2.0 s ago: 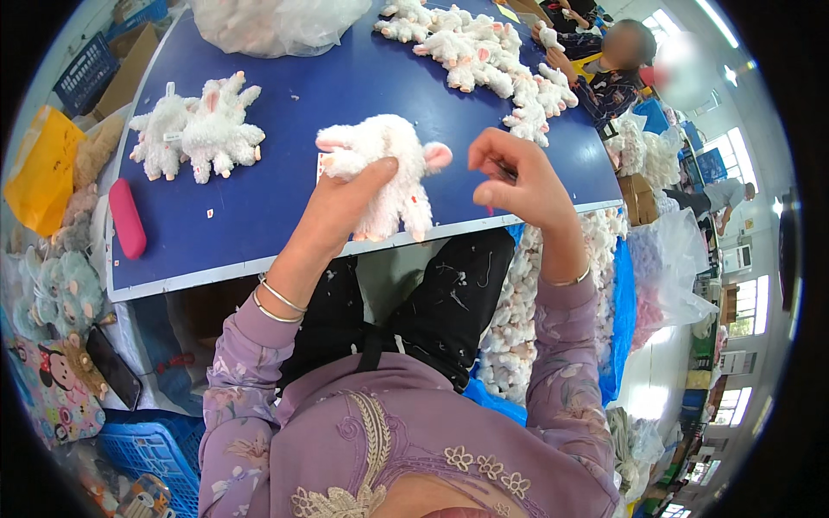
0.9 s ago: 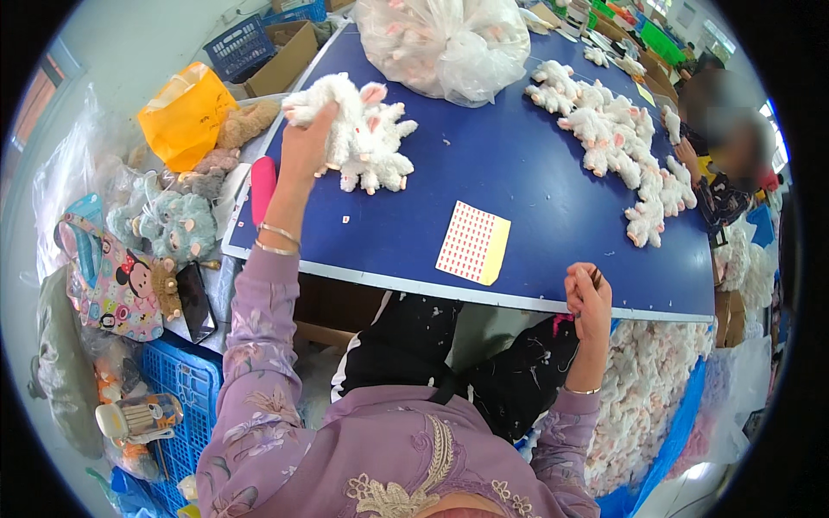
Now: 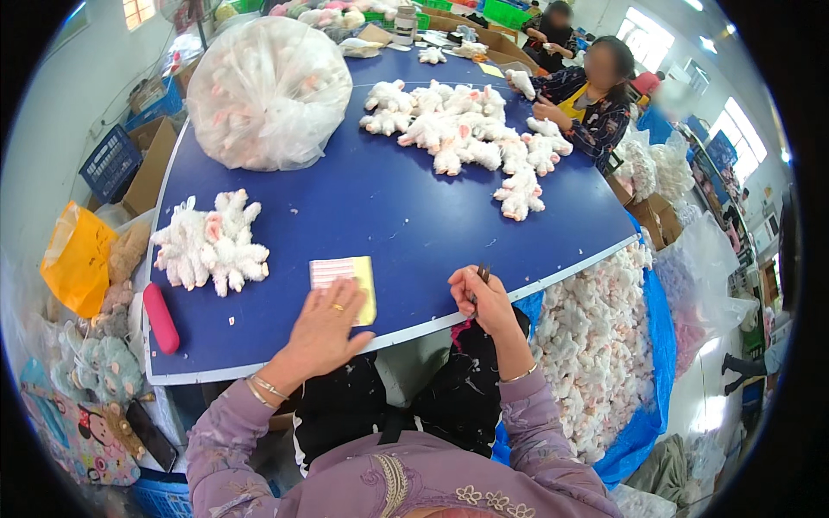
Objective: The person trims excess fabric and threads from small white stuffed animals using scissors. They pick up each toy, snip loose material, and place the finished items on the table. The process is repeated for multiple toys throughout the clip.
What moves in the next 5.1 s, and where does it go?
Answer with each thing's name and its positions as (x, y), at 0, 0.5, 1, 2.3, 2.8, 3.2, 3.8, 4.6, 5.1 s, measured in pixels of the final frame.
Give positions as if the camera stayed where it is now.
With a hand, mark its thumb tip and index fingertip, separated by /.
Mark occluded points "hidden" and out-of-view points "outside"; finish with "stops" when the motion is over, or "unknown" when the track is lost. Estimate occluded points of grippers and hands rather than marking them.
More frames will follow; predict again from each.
thread snips with pink cord: (482, 277) (529, 249) hidden (492, 205) (484, 210) (481, 213) (505, 214) (464, 214) (463, 214)
yellow sheet of red stickers: (343, 287) (277, 281) (264, 285) stops
white plush lamb: (519, 194) (519, 194) (516, 188) (449, 208) (441, 201) (445, 199) (443, 212) stops
left hand: (361, 333)/(353, 291) (290, 314)/(277, 273) (387, 285)/(391, 243) (444, 199)/(449, 195) (434, 196)/(442, 187) (441, 194)/(449, 188) (442, 197)/(448, 195) stops
right hand: (468, 269)/(455, 282) (526, 233)/(508, 239) (502, 203)/(528, 191) (470, 202)/(469, 204) (462, 213)/(467, 201) (459, 213)/(462, 212) (499, 197)/(490, 212) (460, 216)/(463, 227) (461, 216)/(462, 228)

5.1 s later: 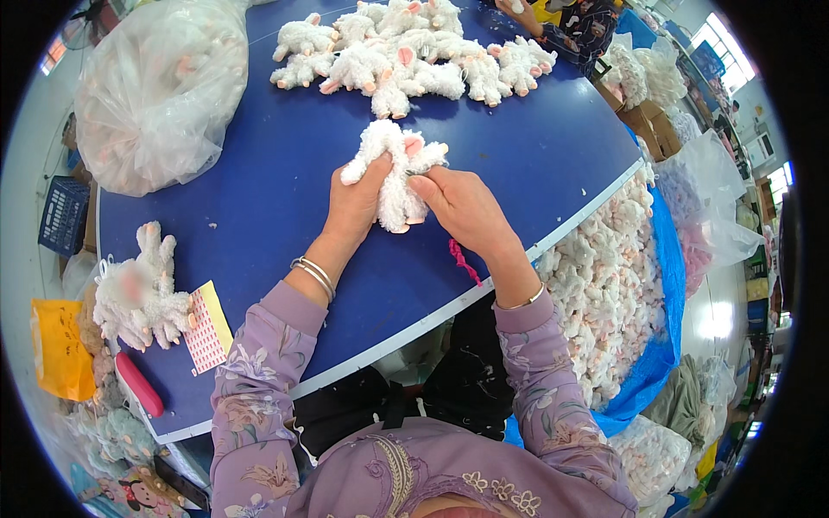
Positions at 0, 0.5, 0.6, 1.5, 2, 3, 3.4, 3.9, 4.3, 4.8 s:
thread snips with pink cord: (421, 175) (417, 173) (417, 175) (475, 155) (497, 143) (476, 149) (482, 160) (427, 162) stops
white plush lamb: (395, 172) (394, 172) (394, 172) (415, 173) (412, 169) (405, 168) (392, 163) stops
left hand: (388, 155)/(397, 149) (388, 156)/(397, 152) (388, 156)/(398, 152) (407, 171)/(406, 160) (358, 145)/(387, 157) (380, 150)/(397, 149) (363, 145)/(389, 143) (366, 149)/(391, 147) stops
right hand: (417, 180)/(424, 191) (413, 179)/(423, 189) (413, 180)/(424, 190) (448, 158)/(447, 160) (475, 138)/(468, 153) (443, 156)/(442, 158) (476, 144)/(465, 170) (424, 169)/(436, 175) stops

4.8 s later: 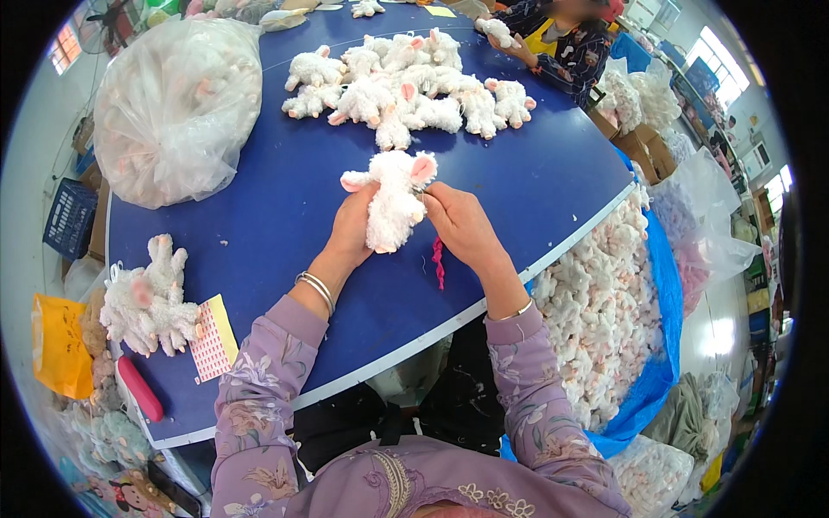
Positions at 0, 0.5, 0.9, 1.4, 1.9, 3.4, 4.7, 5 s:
thread snips with pink cord: (422, 194) (433, 188) (436, 191) (580, 179) hidden (469, 124) (477, 172) (455, 184)
white plush lamb: (392, 197) (401, 201) (433, 221) (769, 225) hidden hidden hidden hidden
white plush lamb: hidden hidden hidden hidden hidden hidden (397, 142) (391, 171)
left hand: (373, 180)/(396, 179) (380, 185)/(397, 184) (391, 195)/(402, 203) (394, 189)/(407, 207) (291, 62)/(283, 57) (319, 37)/(319, 32) (390, 188)/(392, 154) (384, 220)/(377, 182)
right hand: (424, 198)/(430, 204) (436, 190)/(429, 200) (416, 212)/(421, 197) (595, 164)/(563, 147) (429, 156)/(432, 162) (466, 126)/(465, 134) (468, 170)/(473, 167) (439, 201)/(461, 176)

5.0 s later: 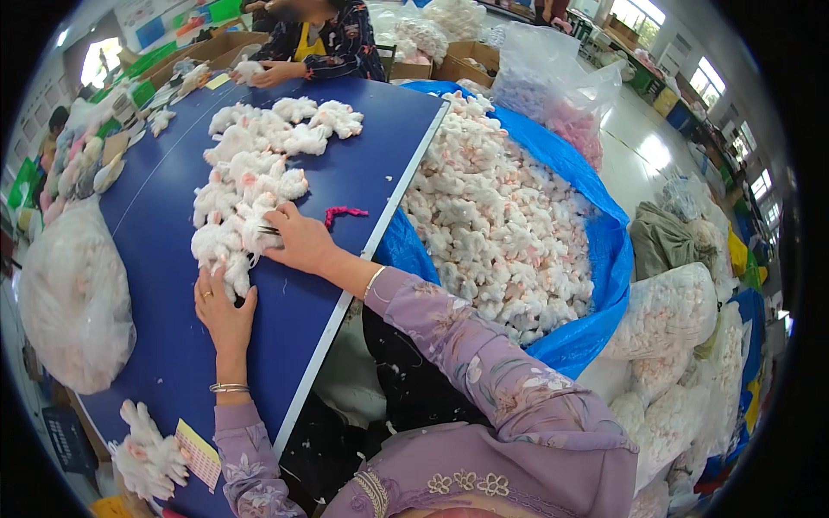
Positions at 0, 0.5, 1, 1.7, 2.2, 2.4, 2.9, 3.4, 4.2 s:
thread snips with pink cord: (271, 231) hidden hidden (246, 254) (249, 244) (248, 240) (257, 236) (267, 232) (258, 257)
white plush lamb: (259, 225) (206, 265) (222, 294) (229, 291) (228, 299) (229, 296) (228, 288) (224, 297) (208, 283)
white plush lamb: (223, 255) (196, 307) (189, 307) stops
left hand: (245, 293)/(220, 270) (238, 312)/(210, 288) (223, 315)/(213, 294) (218, 313)/(220, 304) (201, 313)/(211, 302) (207, 313)/(217, 301) (218, 312)/(214, 299) (222, 304)/(219, 288) (218, 300)/(222, 281)
right hand: (268, 252)/(271, 221) (232, 281)/(227, 255) (235, 270)/(238, 253) (232, 273)/(237, 276) (235, 261)/(245, 268) (231, 250)/(244, 262) (247, 236)/(250, 247) (252, 239)/(257, 258) (237, 267)/(241, 275)

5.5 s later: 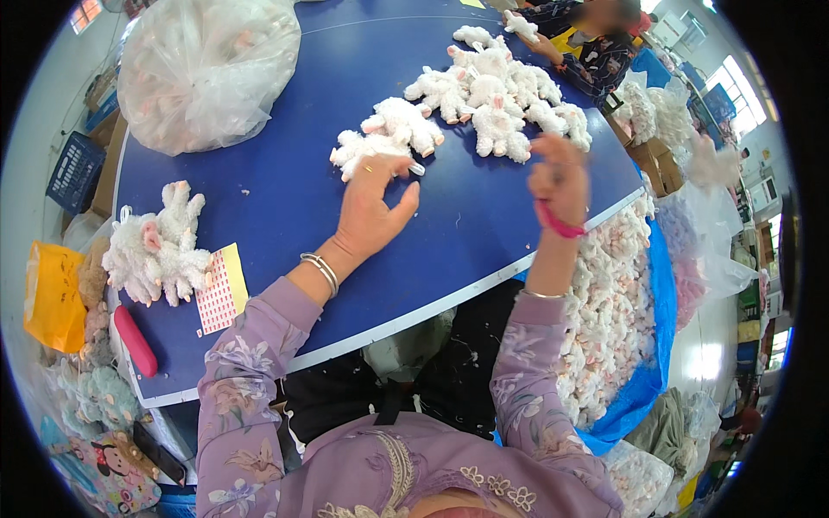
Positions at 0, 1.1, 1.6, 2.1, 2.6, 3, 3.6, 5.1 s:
thread snips with pink cord: (557, 177) hidden hidden (477, 152) (467, 168) (462, 166) (453, 171) (451, 174)
white plush lamb: (405, 126) (416, 136) (491, 126) (415, 145) (398, 154) (398, 158) stops
left hand: (410, 186)/(408, 160) (341, 148)/(358, 147) (347, 150)/(363, 145) (413, 180)/(397, 136) (351, 134)/(376, 152) (384, 148)/(393, 148) (385, 147)/(392, 142) (381, 145)/(389, 136)
right hand: (567, 152)/(546, 134) (426, 158)/(431, 156) (498, 144)/(469, 152) (452, 160)/(444, 142) (440, 173)/(435, 164) (437, 168)/(435, 156) (422, 170)/(423, 170) (428, 177)/(427, 184)

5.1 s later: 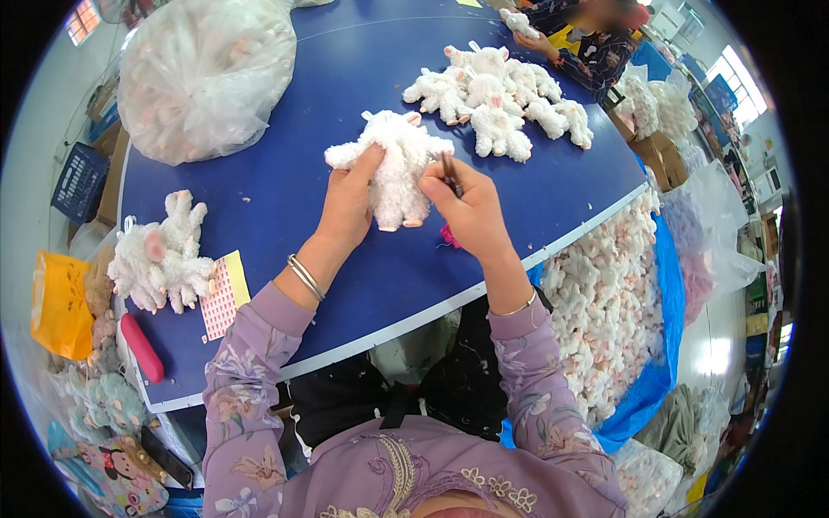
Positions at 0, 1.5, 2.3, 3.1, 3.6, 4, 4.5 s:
thread snips with pink cord: (451, 176) (424, 187) (473, 174) (602, 183) (424, 157) (427, 172) (425, 177)
white plush lamb: (395, 166) (393, 167) (416, 145) (618, 106) hidden hidden hidden
white plush lamb: hidden hidden hidden (395, 143) (394, 146) (379, 161) (371, 156)
left hand: (380, 148)/(389, 139) (376, 143)/(390, 140) (368, 131)/(381, 132) (337, 122)/(357, 126) (367, 142)/(371, 141) (363, 148)/(371, 143) (350, 140)/(363, 141)
right hand: (427, 180)/(427, 186) (408, 192)/(425, 199) (457, 161)/(443, 161) (626, 158)/(588, 135) (407, 168)/(416, 158) (407, 188)/(410, 172) (408, 180)/(413, 166)

